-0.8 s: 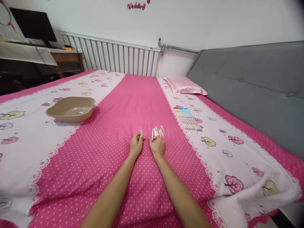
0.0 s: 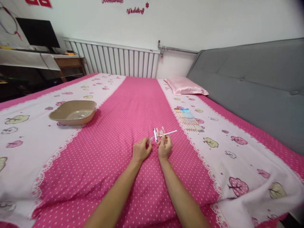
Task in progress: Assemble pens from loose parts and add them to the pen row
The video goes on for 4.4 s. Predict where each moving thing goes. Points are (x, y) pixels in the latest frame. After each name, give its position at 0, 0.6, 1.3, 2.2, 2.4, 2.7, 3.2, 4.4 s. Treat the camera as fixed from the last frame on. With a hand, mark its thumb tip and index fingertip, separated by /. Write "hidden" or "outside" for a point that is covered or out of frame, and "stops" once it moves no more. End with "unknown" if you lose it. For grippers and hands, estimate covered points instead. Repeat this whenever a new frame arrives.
translucent pink pen front barrel: (150, 141) (152, 141) (140, 132) (142, 132) (143, 132) (148, 135) stops
translucent pink pen rear barrel: hidden hidden (162, 134) (162, 131) (162, 131) (164, 132) (163, 119) (152, 123)
left hand: (150, 143)/(149, 142) (151, 143)/(150, 144) (143, 138)/(142, 137) (143, 138)/(142, 137) (144, 139)/(143, 137) (148, 141)/(147, 139) stops
right hand: (164, 135)/(162, 137) (160, 136)/(158, 136) (164, 139)/(163, 136) (160, 136)/(163, 130) (161, 136)/(163, 131) (162, 135)/(162, 131) (158, 124)/(160, 122) (150, 129)/(150, 125)

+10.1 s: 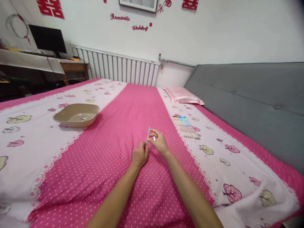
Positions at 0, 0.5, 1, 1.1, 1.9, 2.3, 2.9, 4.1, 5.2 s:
translucent pink pen rear barrel: (149, 132) (149, 132) (149, 132) (149, 132) (148, 132) (147, 132) (150, 130) (139, 131) (141, 131)
right hand: (147, 139)/(149, 129) (147, 138)/(149, 128) (148, 138)/(149, 128) (148, 138)/(148, 129) (146, 138)/(144, 136) (145, 138)/(145, 136) (147, 136)/(145, 134) (150, 144)/(147, 139) (147, 149)/(146, 146)

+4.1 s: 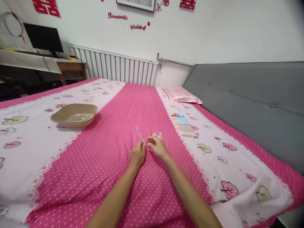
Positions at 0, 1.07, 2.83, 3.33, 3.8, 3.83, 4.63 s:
translucent pink pen front barrel: (143, 140) (143, 141) hidden (198, 132) stops
translucent pink pen rear barrel: (138, 131) (140, 131) hidden (194, 127) stops
left hand: (144, 144)/(144, 146) (144, 145)/(144, 147) (147, 142)/(142, 137) stops
right hand: (149, 143)/(146, 139) (146, 149)/(145, 146) unknown

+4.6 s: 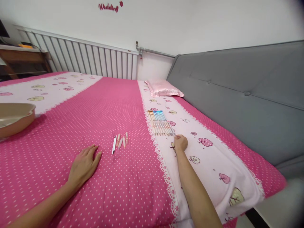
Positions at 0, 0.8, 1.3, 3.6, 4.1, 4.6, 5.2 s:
right hand: (176, 137)/(176, 136) (176, 136)/(176, 136) (183, 141)/(187, 138) (246, 190)/(252, 197) unknown

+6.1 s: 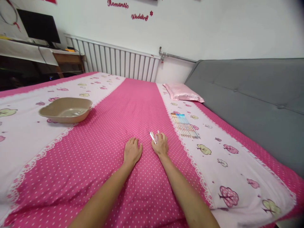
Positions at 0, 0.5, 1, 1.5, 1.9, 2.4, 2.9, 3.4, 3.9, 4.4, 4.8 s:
translucent pink pen front barrel: hidden hidden (157, 138) (158, 139) (159, 138) (146, 143) (141, 140) (140, 138) stops
left hand: (141, 144)/(138, 138) (141, 143)/(138, 138) (141, 143)/(138, 139) (141, 143)/(138, 138) (142, 143)/(141, 139) (146, 145)/(146, 143) (140, 142)/(140, 140) (139, 142)/(139, 139) (137, 141)/(138, 138) (136, 141)/(136, 138) (135, 141)/(136, 137)
right hand: (153, 140)/(156, 135) (154, 139)/(157, 135) (158, 140)/(159, 141) (158, 141)/(159, 139) (159, 139)/(159, 138) (147, 146)/(145, 145) (157, 141)/(156, 140) (157, 143)/(156, 141) (160, 138)/(158, 136) (158, 139)/(156, 137) (157, 139)/(155, 138)

